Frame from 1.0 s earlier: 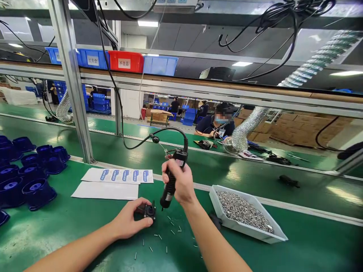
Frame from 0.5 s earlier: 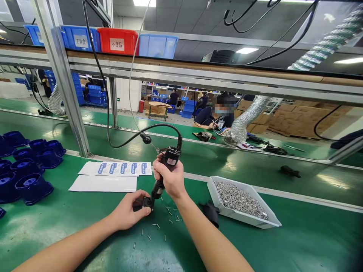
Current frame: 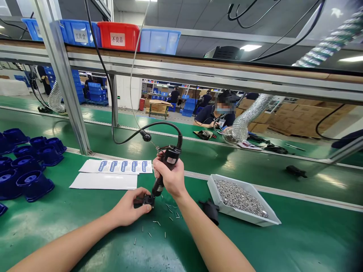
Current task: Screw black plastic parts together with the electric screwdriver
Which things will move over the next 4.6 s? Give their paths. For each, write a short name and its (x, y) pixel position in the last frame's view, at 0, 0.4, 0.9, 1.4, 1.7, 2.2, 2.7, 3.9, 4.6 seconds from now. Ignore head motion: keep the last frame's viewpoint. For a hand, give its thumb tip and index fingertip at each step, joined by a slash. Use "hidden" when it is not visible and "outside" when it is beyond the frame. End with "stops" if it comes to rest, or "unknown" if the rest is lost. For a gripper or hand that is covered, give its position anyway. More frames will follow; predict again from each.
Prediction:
black electric screwdriver: (165, 171) (165, 172) (164, 176) (156, 179) (154, 177) (157, 176) (159, 169) (163, 172) (160, 171)
right hand: (153, 160)/(158, 157) (153, 161)/(158, 158) (150, 164)/(156, 159) (142, 170)/(147, 164) (139, 170)/(145, 166) (141, 167)/(148, 162) (146, 159)/(153, 155) (150, 161)/(156, 155) (146, 162)/(153, 157)

